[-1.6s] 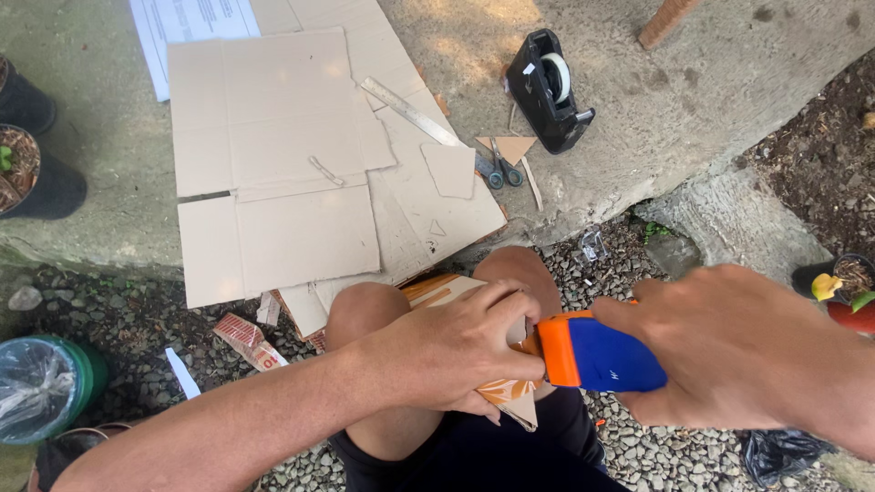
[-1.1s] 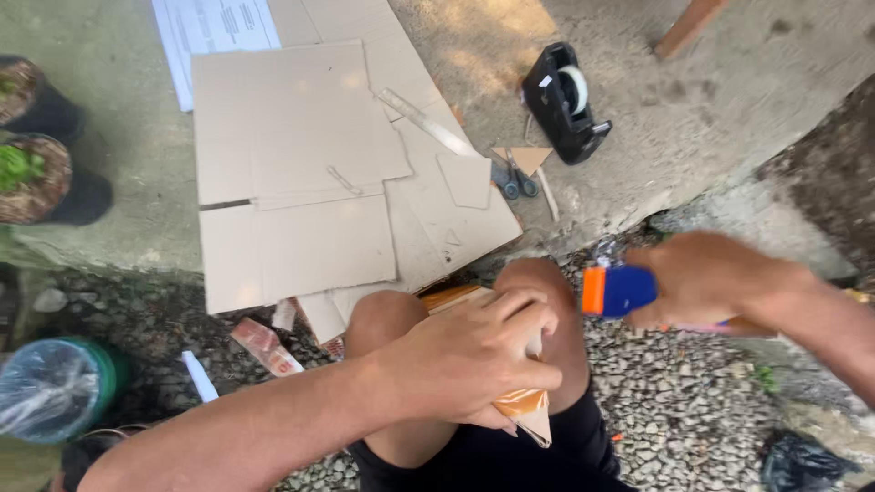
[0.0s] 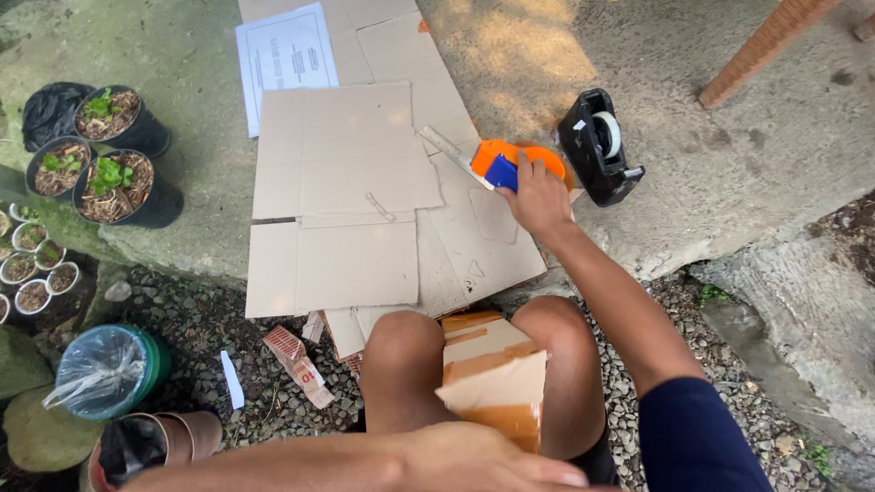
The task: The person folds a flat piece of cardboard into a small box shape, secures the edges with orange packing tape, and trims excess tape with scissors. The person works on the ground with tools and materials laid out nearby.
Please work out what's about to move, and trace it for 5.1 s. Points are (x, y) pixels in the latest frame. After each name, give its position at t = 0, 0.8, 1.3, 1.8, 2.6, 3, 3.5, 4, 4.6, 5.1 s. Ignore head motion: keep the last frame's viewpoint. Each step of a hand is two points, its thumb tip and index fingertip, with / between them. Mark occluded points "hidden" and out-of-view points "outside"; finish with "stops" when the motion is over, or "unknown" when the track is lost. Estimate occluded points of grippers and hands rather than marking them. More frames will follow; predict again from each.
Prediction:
triangular cardboard box with orange tape: (492, 383) (498, 356) (487, 263) (468, 214) (460, 235) (466, 240) (463, 246) (464, 248) (456, 250) (459, 242)
left hand: (458, 359)/(517, 351) (520, 424)/(412, 319) (495, 335)/(462, 188) (462, 288)/(416, 193) (436, 288)/(424, 229) (433, 291)/(426, 233) (441, 299)/(432, 236) (419, 287)/(426, 233) (397, 329)/(417, 233) (408, 278)/(418, 229)
right hand: (500, 192)/(525, 152) (571, 260)/(514, 203) (556, 211)/(532, 184) (478, 247)/(497, 177) (481, 274)/(514, 208) (481, 274)/(517, 212) (490, 277)/(512, 207) (491, 293)/(508, 228) (456, 294)/(507, 236) (451, 294)/(461, 246)

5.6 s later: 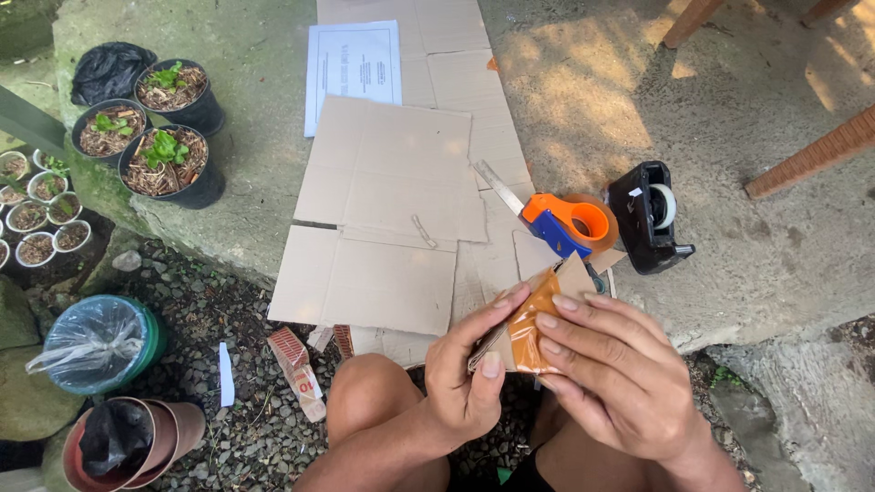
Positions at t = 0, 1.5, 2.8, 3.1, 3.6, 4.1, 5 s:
triangular cardboard box with orange tape: (536, 321) (522, 353) (523, 337) (489, 320) (449, 300) (414, 274) (444, 325)
scissors with dark gray handles: hidden hidden (600, 280) (600, 280) (600, 280) (600, 280) (583, 270)
left hand: (493, 352)/(504, 305) (485, 358)/(496, 330) (456, 360)/(478, 321) (423, 345)/(449, 310) (497, 398)/(462, 302) (461, 350)/(381, 243) (399, 281)/(380, 182)
right hand: (539, 369)/(544, 339) (517, 398)/(523, 309) (526, 408)/(563, 316) (485, 383)/(527, 268) (436, 359)/(519, 271) (435, 353)/(484, 259) (588, 282)/(593, 276)

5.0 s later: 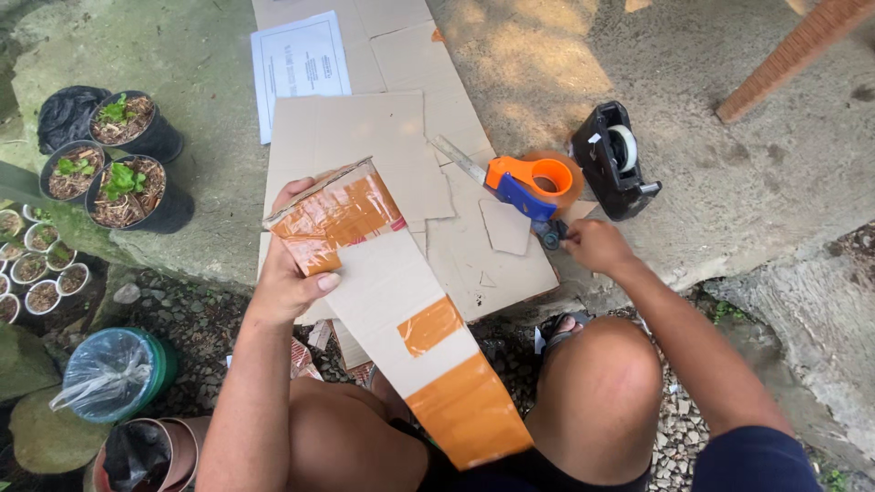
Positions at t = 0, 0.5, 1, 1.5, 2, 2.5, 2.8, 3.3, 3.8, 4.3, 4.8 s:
triangular cardboard box with orange tape: (396, 312) (405, 352) (406, 397) (415, 417) (415, 417) (422, 420) (426, 420) (425, 420) (429, 420) (434, 421) (436, 420)
scissors with dark gray handles: (554, 232) (572, 238) (644, 272) (540, 344) (536, 337) (547, 335) (552, 333) (546, 334) (540, 334) (535, 343) (532, 342)
left hand: (338, 275)/(311, 177) (351, 331)/(363, 208) (352, 393)/(400, 261) (357, 433)/(407, 297) (359, 436)/(405, 298) (372, 442)/(410, 307) (374, 441)/(414, 307) (376, 443)/(419, 299) (385, 444)/(421, 304) (387, 440)/(430, 300) (392, 445)/(434, 300)
right hand: (561, 244)/(567, 237) (574, 261)/(592, 266) (656, 308)/(649, 257) (606, 393)/(562, 304) (602, 393)/(560, 300) (616, 373)/(572, 297) (627, 386)/(579, 299) (625, 376)/(574, 298) (612, 384)/(563, 305) (603, 393)/(561, 306) (608, 391)/(559, 313)

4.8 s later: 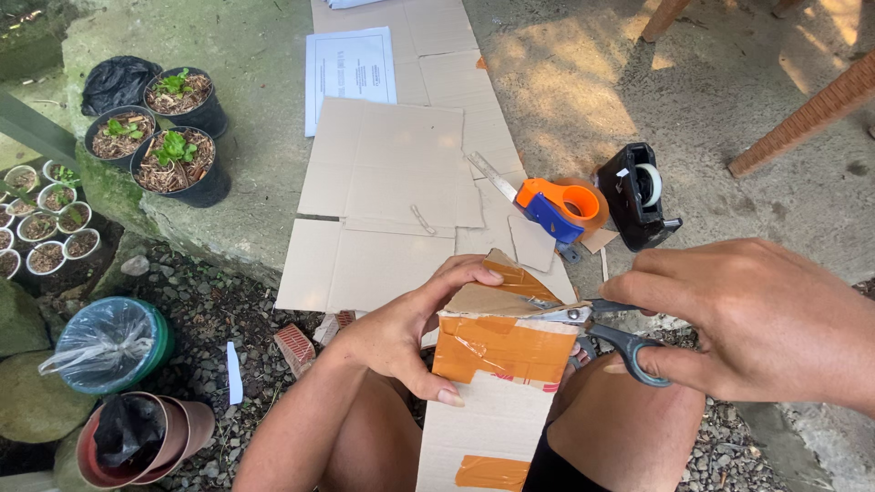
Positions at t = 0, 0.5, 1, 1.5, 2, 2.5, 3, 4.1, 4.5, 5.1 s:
scissors with dark gray handles: (588, 317) (582, 319) (578, 317) (572, 313) (563, 316) (554, 320) (549, 315) (539, 319) (534, 320) (525, 317)
right hand: (654, 369)/(609, 299) (647, 366)/(604, 299) (641, 380)/(608, 296) (639, 363)/(603, 300) (632, 376)/(616, 298) (630, 381)/(607, 307) (606, 373)/(615, 314) (607, 374)/(591, 299) (601, 380)/(590, 302) (598, 374)/(580, 306)

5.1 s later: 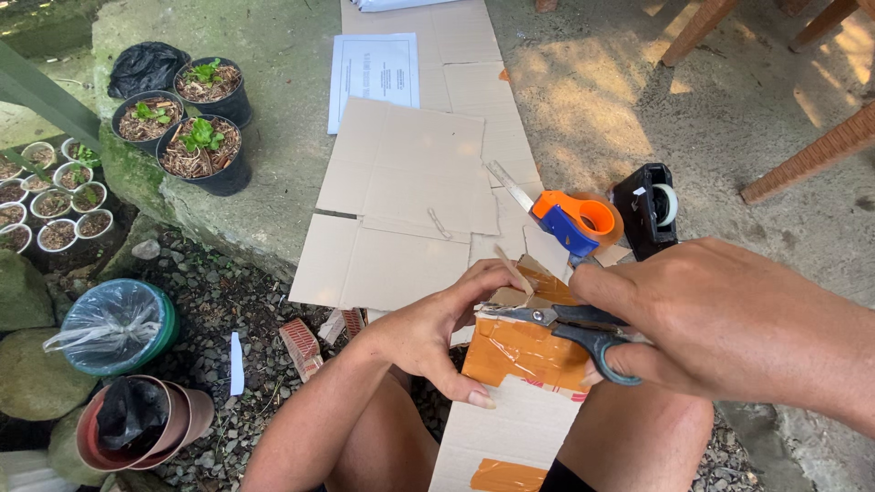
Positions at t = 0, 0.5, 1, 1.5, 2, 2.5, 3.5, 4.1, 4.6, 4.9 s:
triangular cardboard box with orange tape: (517, 387) (510, 383) (488, 258) (534, 280) (547, 273) (531, 265) (564, 283) (557, 304) (560, 298) (557, 297)
scissors with dark gray handles: (550, 318) (550, 284) (642, 224) hidden hidden hidden hidden hidden hidden hidden
left hand: (480, 399)/(529, 284) (472, 395)/(517, 276) (494, 337)/(481, 236) (531, 347)/(535, 287) (538, 337)/(512, 238) (562, 344)/(497, 224) (560, 319)/(571, 242) (546, 365)/(575, 237) (563, 370)/(577, 238) (557, 362)/(574, 238)
right hand: (621, 378)/(604, 311) (600, 331)/(583, 269) (644, 242)/(654, 217) (559, 283)/(558, 270) (568, 275)/(568, 257) (548, 329)/(539, 269) (533, 327)/(539, 239) (572, 323)/(552, 255) (612, 294)/(592, 258) (609, 289)/(590, 255)

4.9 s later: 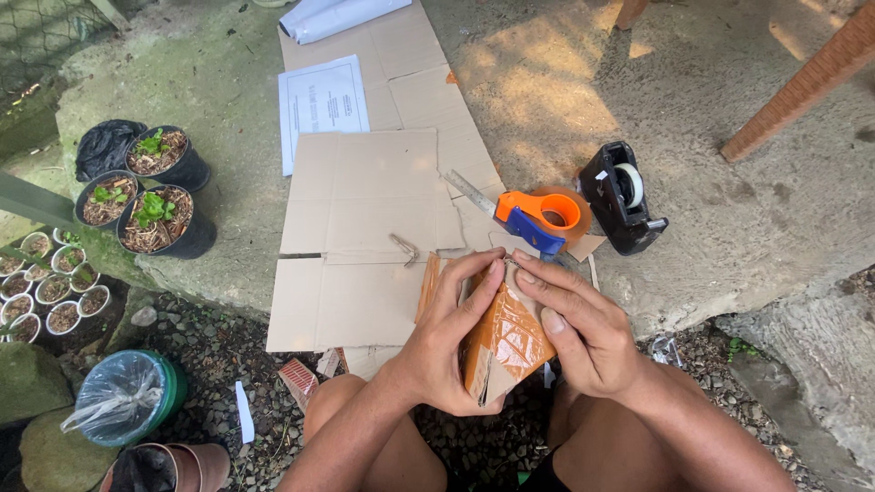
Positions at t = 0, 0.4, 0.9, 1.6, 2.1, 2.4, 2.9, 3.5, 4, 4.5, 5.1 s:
triangular cardboard box with orange tape: (498, 328) (497, 328) (493, 309) (436, 307) (457, 349) (501, 436) (533, 478) outside stops
orange and blue packing tape dispenser: (541, 219) (541, 219) (541, 219) (542, 208) (605, 164) (726, 253) (700, 377) outside outside (654, 488) outside
left hand: (513, 395)/(499, 266) (514, 392)/(493, 279) (509, 371)/(493, 275) (452, 344)/(387, 278) (463, 414)/(401, 348) outside/(452, 452) outside outside outside outside outside
right hand: (551, 310)/(525, 277) (551, 305)/(525, 279) (530, 292)/(505, 251) (531, 236)/(553, 211) (608, 190)/(609, 168) (724, 295)/(735, 262) (697, 445)/(721, 372) outside outside outside/(702, 454) outside

